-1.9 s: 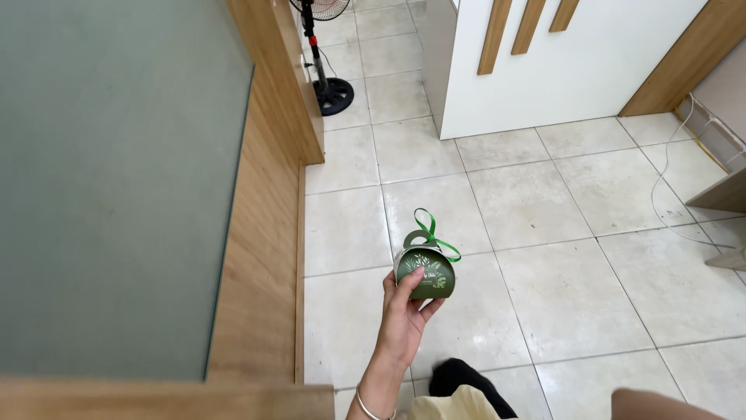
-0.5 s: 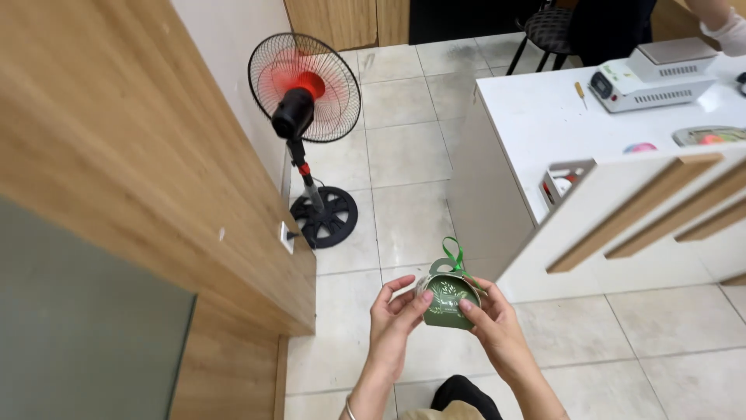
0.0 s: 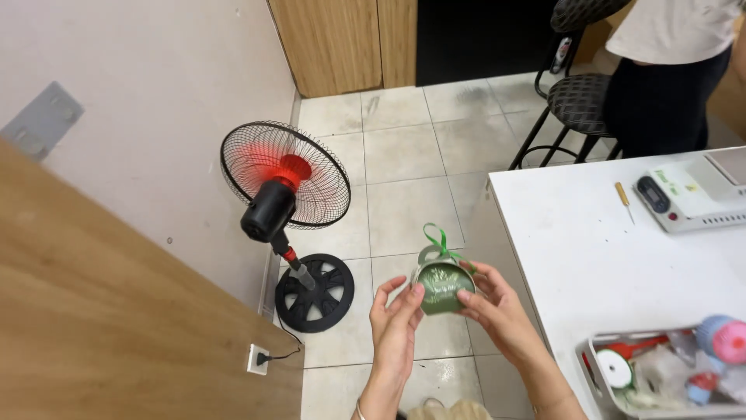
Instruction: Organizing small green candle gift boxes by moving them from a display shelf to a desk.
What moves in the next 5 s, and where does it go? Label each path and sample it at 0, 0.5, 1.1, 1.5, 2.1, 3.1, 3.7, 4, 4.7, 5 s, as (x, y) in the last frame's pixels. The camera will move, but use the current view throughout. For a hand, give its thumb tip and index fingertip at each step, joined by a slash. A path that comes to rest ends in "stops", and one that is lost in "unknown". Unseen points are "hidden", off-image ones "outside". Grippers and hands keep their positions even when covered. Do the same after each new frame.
green candle gift box with ribbon: (443, 283) (434, 138) (439, 48) outside outside outside outside outside outside outside
left hand: (416, 290)/(404, 279) (414, 138)/(410, 144) (425, 47)/(421, 56) outside/(456, 2) outside outside outside outside outside outside
right hand: (463, 291)/(461, 264) (447, 141)/(449, 137) (452, 52)/(455, 50) outside outside outside outside outside outside outside

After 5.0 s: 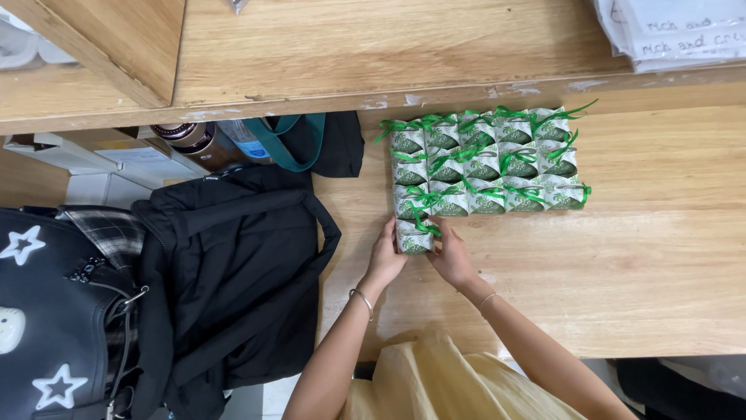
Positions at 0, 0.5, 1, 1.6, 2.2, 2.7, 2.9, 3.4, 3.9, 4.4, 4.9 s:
left hand: (407, 251)/(396, 215) (400, 286)/(376, 251) (370, 368)/(362, 354) outside outside outside outside outside outside outside unknown
right hand: (428, 252)/(430, 216) (440, 267)/(445, 232) (392, 337)/(383, 336) outside outside outside outside outside outside outside outside

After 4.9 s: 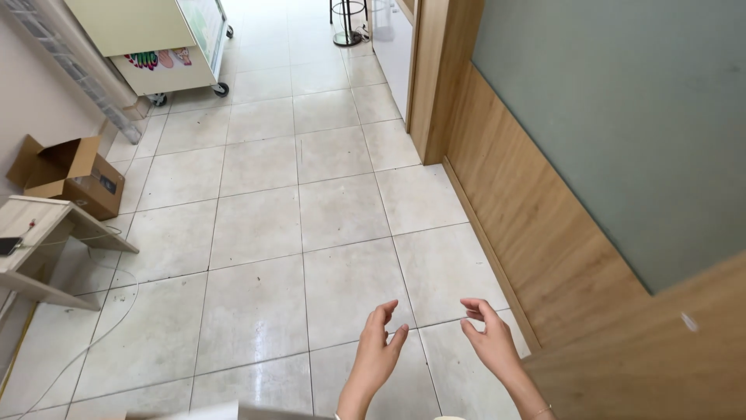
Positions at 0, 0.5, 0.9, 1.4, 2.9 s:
left hand: (407, 325)/(397, 304) (374, 164)/(368, 160) (345, 103)/(341, 103) (333, 27)/(332, 28) outside
right hand: (462, 320)/(463, 302) (416, 159)/(416, 151) (386, 94)/(386, 89) (366, 38)/(367, 36) outside

